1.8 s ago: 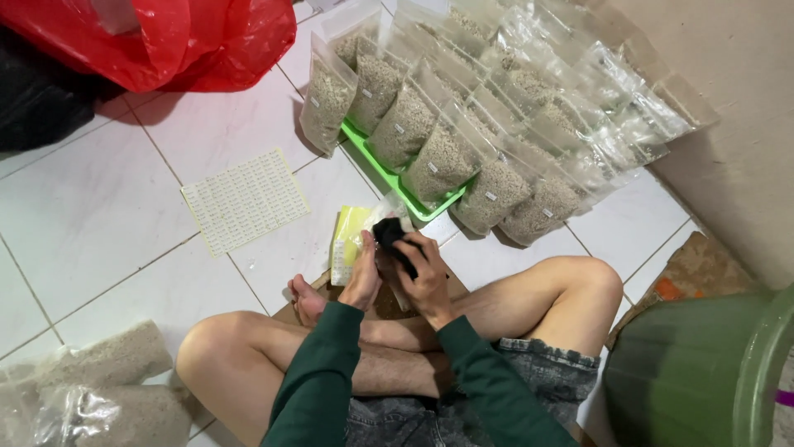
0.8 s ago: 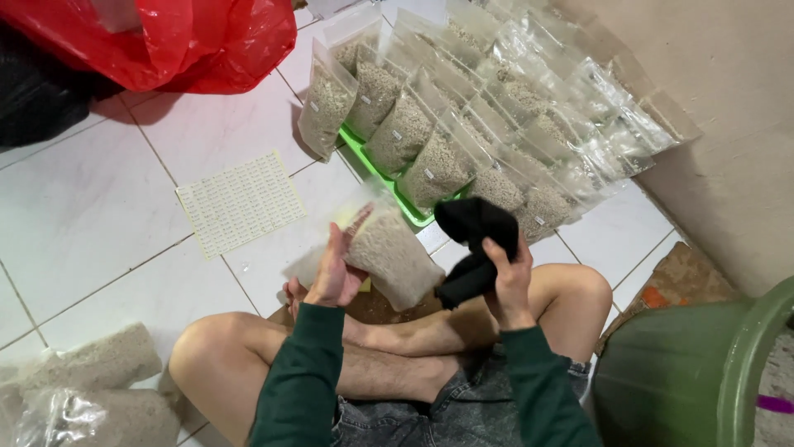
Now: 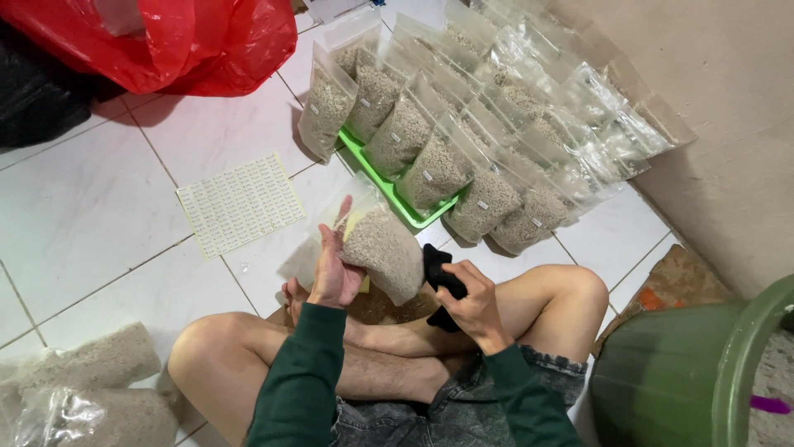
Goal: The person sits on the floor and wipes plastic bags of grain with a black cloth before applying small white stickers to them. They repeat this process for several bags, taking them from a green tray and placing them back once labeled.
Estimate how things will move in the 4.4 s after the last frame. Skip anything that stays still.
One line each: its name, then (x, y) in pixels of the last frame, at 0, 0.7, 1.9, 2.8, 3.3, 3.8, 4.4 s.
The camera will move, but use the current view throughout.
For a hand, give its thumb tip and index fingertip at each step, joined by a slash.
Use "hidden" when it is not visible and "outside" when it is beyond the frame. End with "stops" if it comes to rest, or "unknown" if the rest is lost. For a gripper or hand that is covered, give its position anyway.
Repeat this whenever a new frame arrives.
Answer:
clear plastic bag of grain: (380, 245) (385, 241) (428, 268) (374, 248) (397, 248) (386, 266) (393, 258)
black cloth: (443, 284) (421, 301) (447, 334) (401, 281) (375, 281) (401, 264) (466, 250)
left hand: (317, 225)/(343, 198) (310, 224)/(341, 196) (392, 251)/(382, 218) (326, 239)/(352, 221) (350, 248)/(378, 243) (379, 252)/(380, 239) (374, 241)/(370, 230)
right hand: (435, 285)/(439, 270) (442, 277)/(440, 280) (432, 281)/(442, 252) (417, 307)/(410, 290) (363, 248)/(358, 235) (399, 223)/(397, 204) (471, 237)/(477, 221)

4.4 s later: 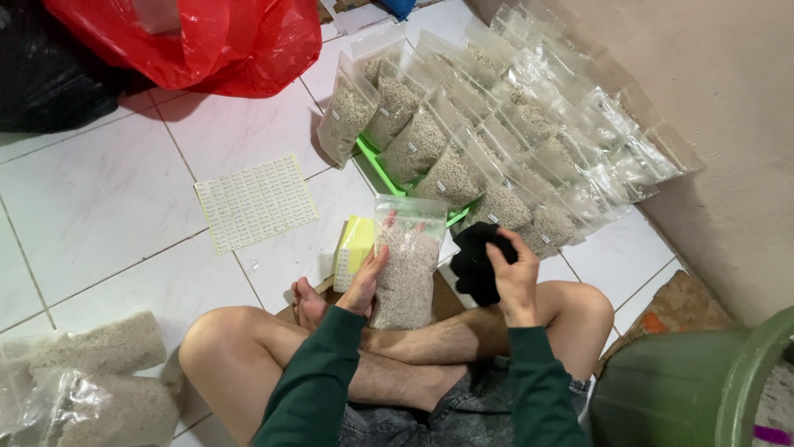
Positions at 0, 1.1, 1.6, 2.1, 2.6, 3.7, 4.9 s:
clear plastic bag of grain: (406, 264) (385, 249) (404, 264) (414, 271) (429, 272) (465, 234) (435, 217)
black cloth: (480, 261) (403, 316) (449, 304) (488, 245) (502, 277) stops
yellow sticker sheet: (355, 251) (355, 251) (355, 251) (355, 251) (355, 251) (368, 258) (420, 233)
left hand: (389, 245)/(384, 235) (353, 243)/(362, 231) (406, 274)/(388, 245) (419, 287)/(407, 251) (423, 288)/(410, 248) (350, 256)/(342, 241) (366, 259)/(371, 243)
right hand: (485, 249)/(492, 233) (401, 334)/(398, 335) (434, 289)/(453, 272) (482, 225)/(501, 216) (426, 299)/(432, 254) (448, 245)/(479, 227) (432, 257)/(434, 241)

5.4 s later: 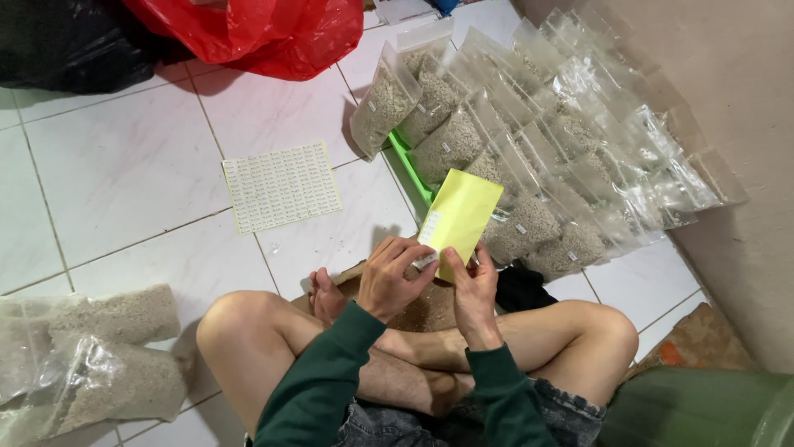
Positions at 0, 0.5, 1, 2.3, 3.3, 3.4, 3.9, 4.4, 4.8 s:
yellow sticker sheet: (459, 221) (458, 218) (461, 222) (456, 221) (381, 254) stops
small white sticker: hidden hidden (427, 252) (427, 251) (412, 242) (419, 239) (440, 250) (448, 261) (471, 245)
left hand: (432, 257)/(429, 252) (427, 254)/(424, 252) (426, 253)/(426, 252) (425, 250)/(424, 252) (403, 237)/(403, 240) (410, 240)/(411, 242) (428, 258)/(440, 257) (423, 267)/(443, 264) (423, 273)/(431, 265)
right hand: (452, 252)/(462, 237) (440, 257)/(446, 246) (442, 256)/(444, 250) (444, 256)/(446, 248) (411, 278)/(418, 263) (425, 268)/(424, 262) (448, 259)/(442, 254) (457, 263)/(452, 264) (477, 252)/(475, 252)

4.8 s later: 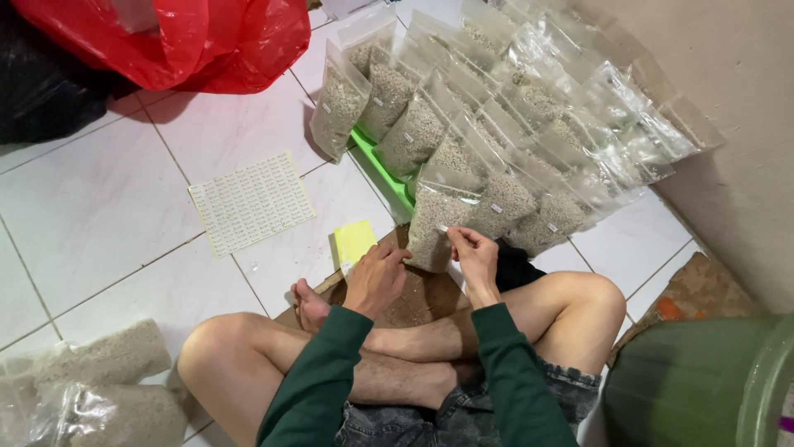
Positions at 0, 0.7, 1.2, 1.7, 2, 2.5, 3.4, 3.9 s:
clear plastic bag of grain: (439, 223) (439, 223) (439, 223) (439, 223) (439, 223) (439, 223) (425, 224) (389, 211)
small white sticker: (443, 228) (440, 229) (440, 230) (440, 226) (440, 226) (439, 226) (423, 243) (402, 224)
left hand: (398, 264)/(406, 255) (421, 261)/(438, 228) (428, 258)/(437, 227) (424, 255)/(436, 226) (423, 254)/(436, 224) (426, 254)/(435, 224) (422, 244)/(399, 231) (377, 227)/(350, 207)
right hand: (450, 234)/(448, 234) (446, 234)/(446, 231) (449, 235)/(449, 230) (443, 260)/(440, 225) (440, 263)/(445, 222) (438, 266)/(443, 223) (420, 266)/(446, 243) (389, 243)/(416, 222)

